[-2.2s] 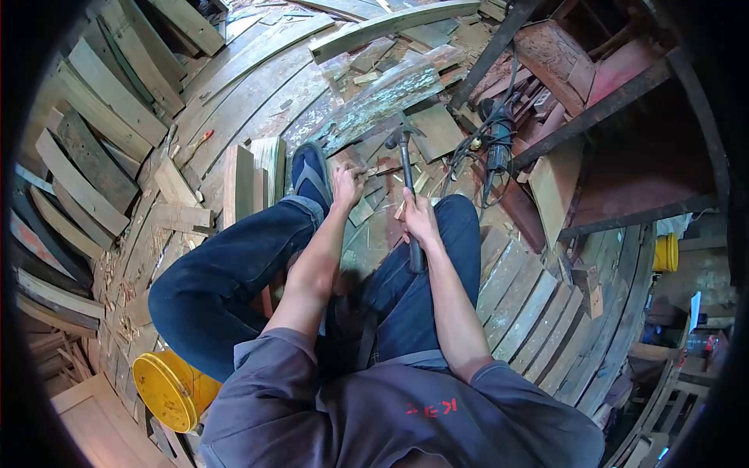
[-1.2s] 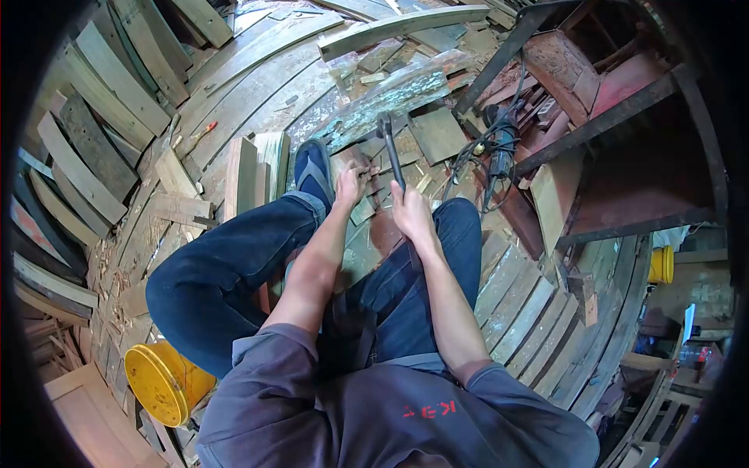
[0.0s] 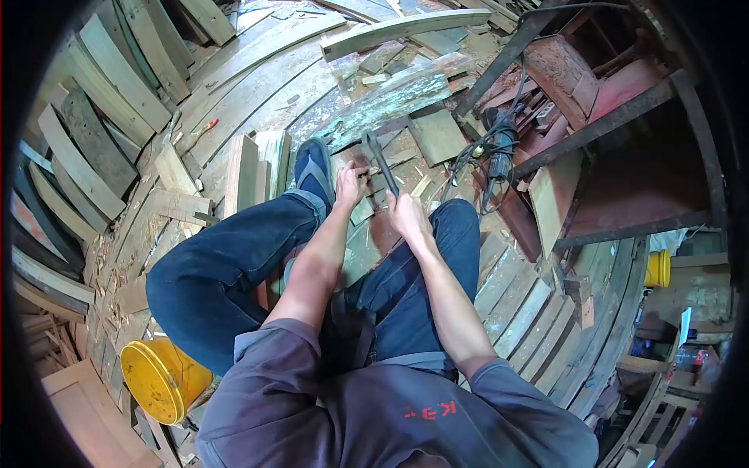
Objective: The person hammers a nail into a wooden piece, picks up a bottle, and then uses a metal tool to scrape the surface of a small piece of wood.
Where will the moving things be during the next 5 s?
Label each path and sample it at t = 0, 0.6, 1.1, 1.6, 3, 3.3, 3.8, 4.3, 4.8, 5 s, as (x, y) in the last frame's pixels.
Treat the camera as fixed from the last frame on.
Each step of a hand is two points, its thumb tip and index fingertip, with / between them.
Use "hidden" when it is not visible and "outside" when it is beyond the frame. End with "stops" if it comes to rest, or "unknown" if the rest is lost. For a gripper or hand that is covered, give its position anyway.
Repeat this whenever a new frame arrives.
claw hammer with black grip: (390, 181) (423, 187) (429, 187) (427, 197) (435, 227) stops
thin brown wooden strip: (365, 171) (376, 164) (376, 168) (388, 114) (450, 155) (442, 173) (437, 178) (448, 167) (468, 162) (469, 163)
left hand: (367, 178)/(367, 170) (365, 174)/(363, 170) (362, 176)/(359, 185) (371, 137)/(374, 137) (432, 155)/(436, 145) (433, 145)/(408, 161) (432, 159)/(401, 174) (440, 148)/(414, 161) (456, 155)/(436, 159) (465, 153)/(444, 163)
right hand: (391, 190)/(399, 202) (419, 187)/(416, 207) (420, 186)/(418, 206) (418, 191)/(414, 209) (493, 148)/(489, 168) (475, 160)/(479, 176) (466, 172)/(470, 186) (472, 159)/(485, 162) (470, 160)/(475, 174) (472, 159)/(469, 173)

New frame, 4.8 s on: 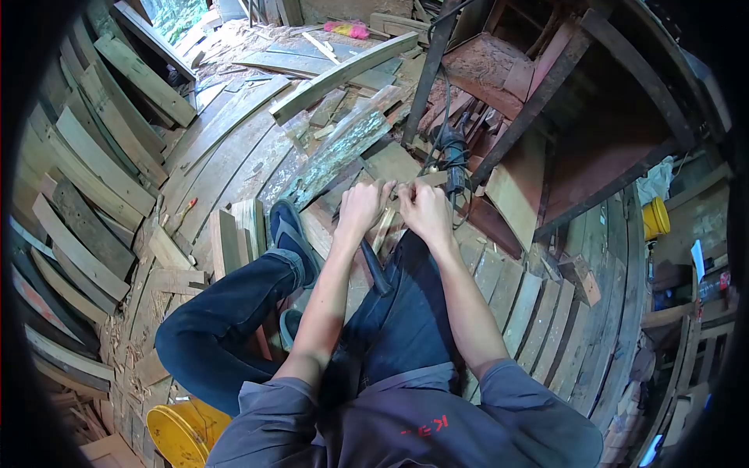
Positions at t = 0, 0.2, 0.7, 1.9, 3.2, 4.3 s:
thin brown wooden strip: (404, 187) (405, 187) (399, 196) (389, 219) (389, 231) (407, 236)
left hand: (392, 184)/(378, 193) (397, 180)/(384, 194) (387, 179)/(372, 197) (383, 210)/(371, 211) (385, 214)/(372, 218) (394, 211)/(382, 220)
right hand: (401, 185)/(413, 195) (405, 183)/(409, 196) (403, 199)/(395, 211) (395, 231)/(403, 232) (400, 243)/(403, 244) (403, 242)/(405, 253)

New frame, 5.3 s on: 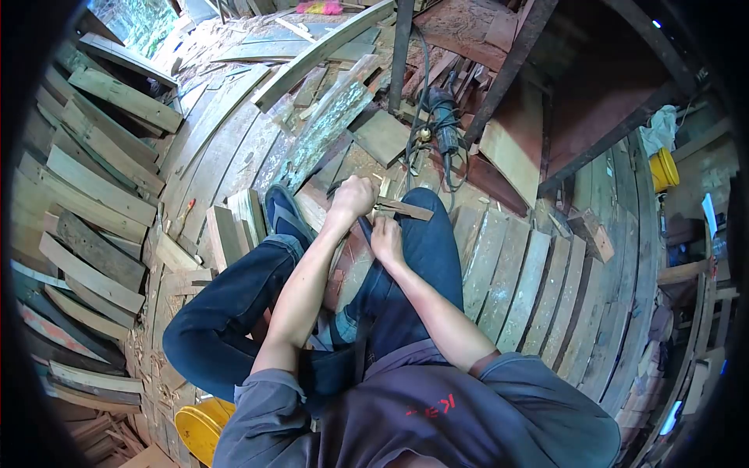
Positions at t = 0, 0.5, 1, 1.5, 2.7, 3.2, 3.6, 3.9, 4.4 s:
thin brown wooden strip: (398, 207) (398, 207) (397, 207) (399, 201) (381, 178) stops
left hand: (377, 183)/(364, 193) (375, 183)/(362, 195) (371, 185)/(362, 194) (376, 178)/(362, 188) (346, 171)/(338, 157) (400, 192)/(404, 186) (396, 180)/(395, 174) (389, 169)/(386, 167) (372, 163)/(374, 169)
right hand: (379, 215)/(375, 223) (377, 216)/(374, 223) (380, 216)/(378, 224) (383, 207)/(391, 222) (400, 205)/(405, 225) (396, 201)/(393, 219) (399, 197)/(396, 213) (406, 193)/(401, 211) (412, 190)/(407, 210)

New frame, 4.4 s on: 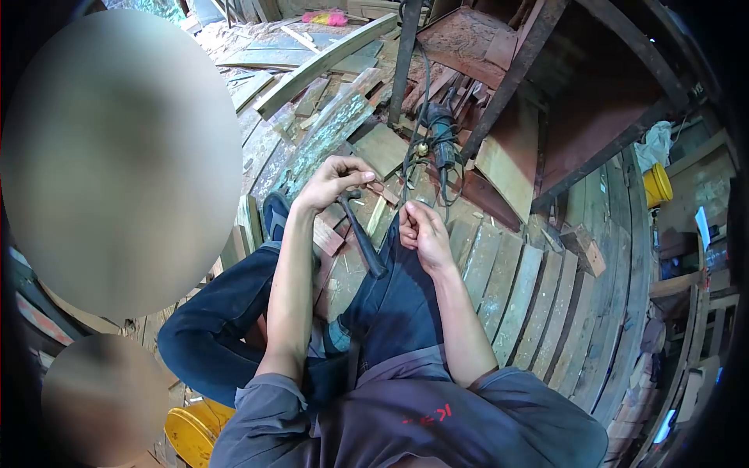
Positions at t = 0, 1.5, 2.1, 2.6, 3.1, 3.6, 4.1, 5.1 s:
left hand: (373, 175)/(374, 181) (130, 393)/(128, 392) (307, 172)/(301, 164) (386, 129)/(365, 117) (408, 68)/(403, 65) (151, 44)/(155, 49) outside unknown
right hand: (410, 203)/(404, 221) (443, 176)/(440, 180) (485, 290)/(511, 279) (478, 288)/(506, 277) (467, 279)/(491, 275) (466, 175)/(468, 186) unknown

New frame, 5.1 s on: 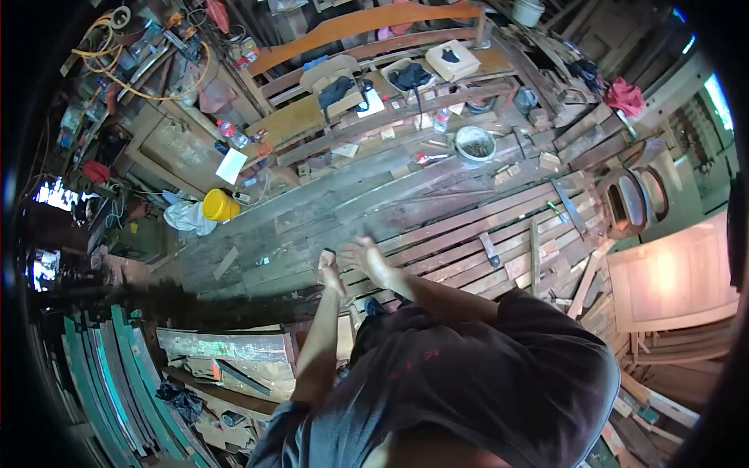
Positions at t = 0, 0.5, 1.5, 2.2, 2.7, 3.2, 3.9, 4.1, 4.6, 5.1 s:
clear water bottle with red label: (441, 119) (441, 119) (441, 119) (441, 119) (441, 119) (441, 119) (441, 119) (441, 119) (439, 119) (418, 133)
red bottle cap: hidden hidden hidden hidden hidden hidden hidden hidden (442, 109) (413, 118)
left hand: (325, 255)/(341, 251) (387, 257)/(389, 232) (658, 185)/(682, 89) (611, 51)/outside (667, 82)/(686, 59) (372, 119)/(362, 123) (407, 143)/(404, 147) (415, 133)/(408, 137) (416, 142)/(410, 147) (411, 135)/(403, 136)
right hand: (359, 237)/(341, 246) (395, 241)/(368, 246) (713, 236)/(725, 213) (599, 48)/(604, 16) outside (446, 76)/(441, 78) (450, 133)/(449, 134) (436, 135)/(436, 134) (433, 120)/(446, 117) (422, 139)/(417, 133)

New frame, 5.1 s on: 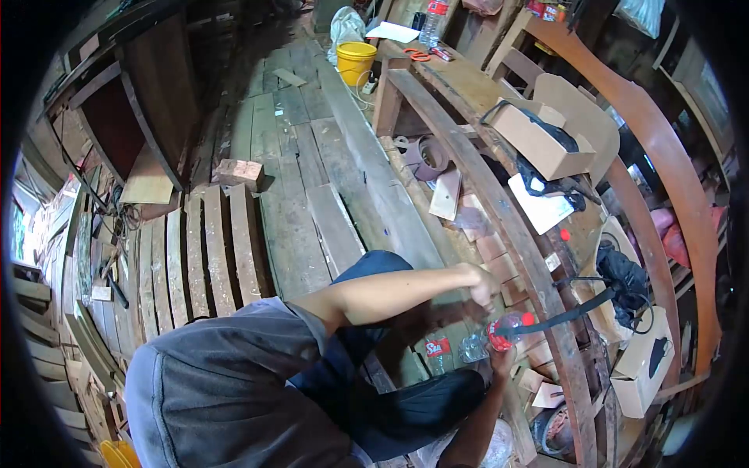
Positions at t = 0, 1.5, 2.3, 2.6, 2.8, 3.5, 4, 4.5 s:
clear water bottle with red label: (496, 336) (464, 304) (567, 372) (613, 437) (641, 463) hidden hidden hidden
red bottle cap: (528, 319) (499, 247) (487, 219) (488, 226) (486, 225) (479, 221) stops
left hand: (490, 316)/(487, 298) (518, 252)/(490, 243) (508, 219)/(486, 227) (508, 230)/(486, 232) (504, 227)/(483, 230) (495, 223)/(474, 227) stops
right hand: (483, 346)/(495, 334) (450, 300)/(474, 286) (529, 359)/(588, 378) (572, 399)/(627, 435) (592, 423)/(641, 462) unknown

